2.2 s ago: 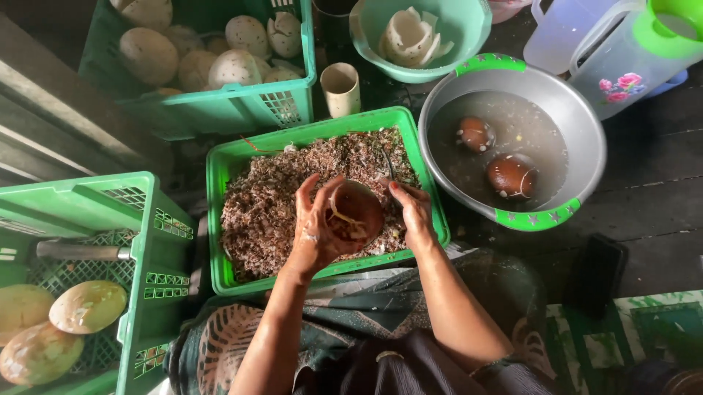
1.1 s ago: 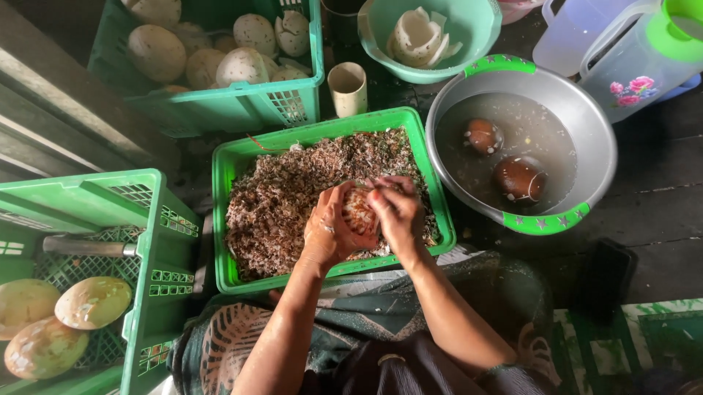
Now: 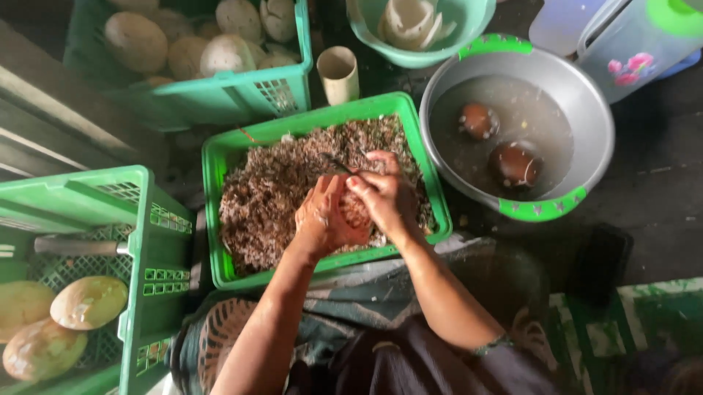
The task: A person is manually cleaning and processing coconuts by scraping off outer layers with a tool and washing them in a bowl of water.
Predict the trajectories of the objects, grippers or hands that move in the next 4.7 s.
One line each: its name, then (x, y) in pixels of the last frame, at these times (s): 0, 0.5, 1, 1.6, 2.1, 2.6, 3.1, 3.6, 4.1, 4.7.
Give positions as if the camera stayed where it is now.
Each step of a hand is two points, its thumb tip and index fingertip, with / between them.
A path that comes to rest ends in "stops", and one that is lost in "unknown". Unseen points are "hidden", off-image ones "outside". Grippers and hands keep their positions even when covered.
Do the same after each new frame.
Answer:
small dark metal peeler: (345, 170) (358, 184) (356, 177) (377, 164) (341, 196) (361, 154) (330, 201) (371, 160) (383, 160) (368, 160)
left hand: (374, 240)/(351, 178) (378, 235)/(346, 167) (380, 244)/(357, 181) (381, 243)/(367, 177) (374, 224)/(355, 174) (383, 230)/(352, 167) (368, 221)/(359, 178) (378, 235)/(356, 177) (370, 238)/(360, 183) (378, 237)/(356, 175)
right hand: (349, 183)/(349, 175) (359, 192)/(355, 199) (365, 186)/(361, 180) (366, 175)/(360, 173) (347, 207)/(345, 200) (359, 165)/(361, 167) (342, 208)/(346, 216) (370, 172)/(363, 165) (378, 165)/(369, 160) (371, 174)/(367, 178)

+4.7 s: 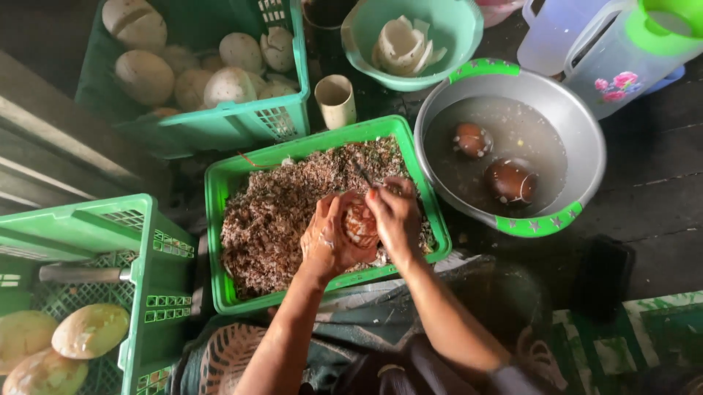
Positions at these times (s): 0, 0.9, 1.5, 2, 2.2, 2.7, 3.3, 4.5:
brown partly peeled coconut: (357, 223) (364, 221) (362, 221) (353, 218) (364, 221) (350, 219) (360, 218) (368, 210)
small dark metal peeler: (366, 179) (374, 179) (376, 179) (352, 217) (383, 178) (342, 194) (375, 169) (377, 164)
right hand: (369, 193)/(366, 196) (372, 192)/(370, 195) (377, 186)/(369, 183) (355, 219)/(351, 215) (383, 183)/(371, 181) (351, 210)/(348, 196) (377, 177)/(369, 174) (380, 178)/(373, 173)

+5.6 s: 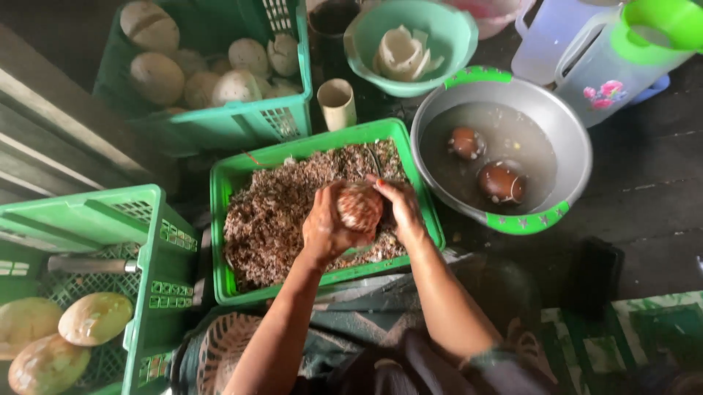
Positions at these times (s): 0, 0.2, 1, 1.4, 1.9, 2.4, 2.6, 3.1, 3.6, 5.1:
small dark metal peeler: (376, 169) (378, 171) (371, 173) (365, 168) (389, 184) (353, 193) (373, 188) (370, 172) (379, 168) (382, 166)
left hand: (372, 239)/(345, 180) (375, 237)/(329, 192) (372, 249)/(355, 185) (376, 242)/(353, 182) (375, 234)/(347, 182) (372, 237)/(345, 185) (373, 241)/(345, 185) (367, 240)/(344, 182) (358, 241)/(367, 182) (378, 239)/(336, 186)
right hand: (373, 179)/(365, 173) (376, 181)/(370, 179) (372, 185)/(366, 181) (366, 179)/(361, 177) (382, 196)/(375, 192) (361, 209)/(361, 217) (368, 194)/(370, 196) (371, 181)/(370, 183) (373, 176)/(364, 179) (378, 173)/(371, 173)

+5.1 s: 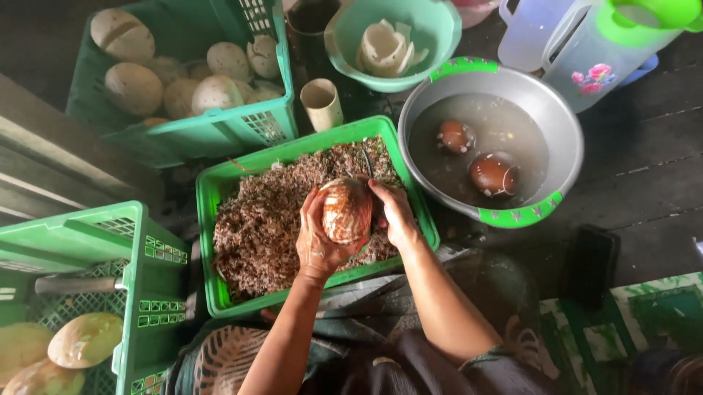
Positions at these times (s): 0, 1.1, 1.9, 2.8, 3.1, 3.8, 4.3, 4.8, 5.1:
brown partly peeled coconut: (346, 211) (342, 220) (351, 224) (351, 223) (349, 223) (342, 215) (344, 221) (345, 207) (341, 203)
small dark metal peeler: (369, 168) (320, 214) (358, 182) (354, 179) (347, 180) (370, 171) (350, 189) (368, 174) (374, 169)
left hand: (370, 241)/(324, 191) (364, 237)/(342, 193) (373, 248)/(336, 190) (365, 255)/(344, 195) (358, 247)/(347, 196) (365, 237)/(313, 189) (365, 250)/(344, 189) (359, 238)/(341, 173) (363, 226)/(330, 172)
right hand: (364, 176)/(359, 176) (334, 223)/(328, 210) (357, 191)/(356, 185) (355, 192)/(353, 184) (348, 193)/(347, 190) (361, 176)/(354, 179) (346, 195)/(344, 198) (374, 178)/(372, 172) (375, 179)/(374, 179)

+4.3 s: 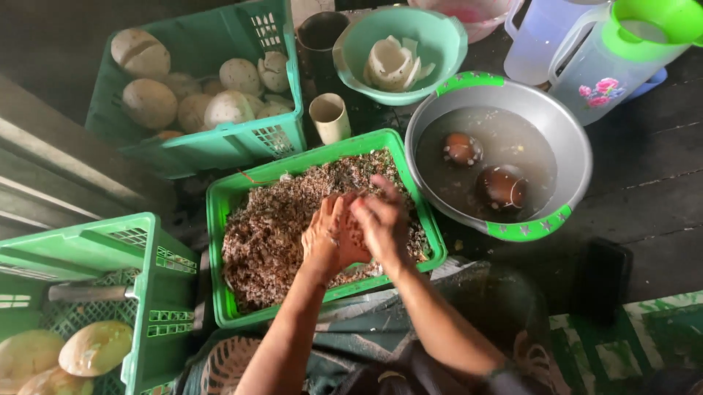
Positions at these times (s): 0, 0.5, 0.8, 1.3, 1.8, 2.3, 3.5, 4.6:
brown partly peeled coconut: (351, 227) (353, 212) (350, 208) (350, 216) (361, 222) (356, 221) (351, 219) (351, 219)
small dark metal peeler: (358, 195) (376, 182) (382, 177) (329, 216) (375, 177) (400, 174) hidden (458, 149)
left hand: (372, 256)/(353, 195) (366, 244)/(349, 180) (369, 232)/(339, 178) (370, 227)/(350, 187) (374, 249)/(353, 195) (369, 246)/(344, 196) (459, 160)/(454, 168) (316, 314)/(312, 294)
right hand: (354, 201)/(352, 204) (382, 186)/(380, 180) (382, 186)/(382, 186) (343, 223)/(338, 210) (368, 186)/(364, 187) (396, 178)/(401, 181) (477, 183)/(471, 178) (469, 173)/(472, 167)

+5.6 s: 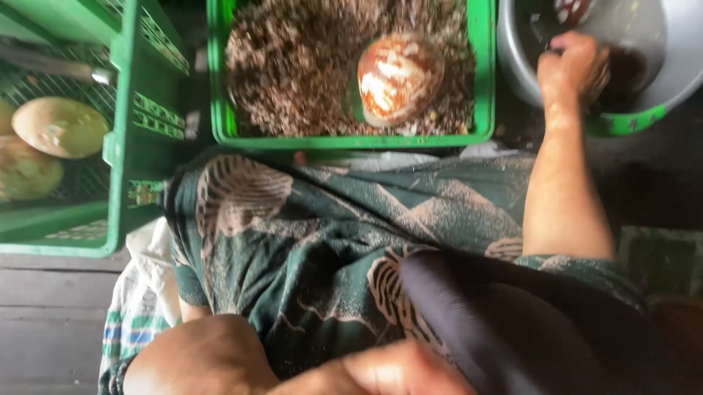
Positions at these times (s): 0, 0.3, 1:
small dark metal peeler: (546, 46) (535, 48) (499, 10)
right hand: (555, 64)/(549, 51) (552, 66)/(545, 54) (493, 31)/(493, 14)

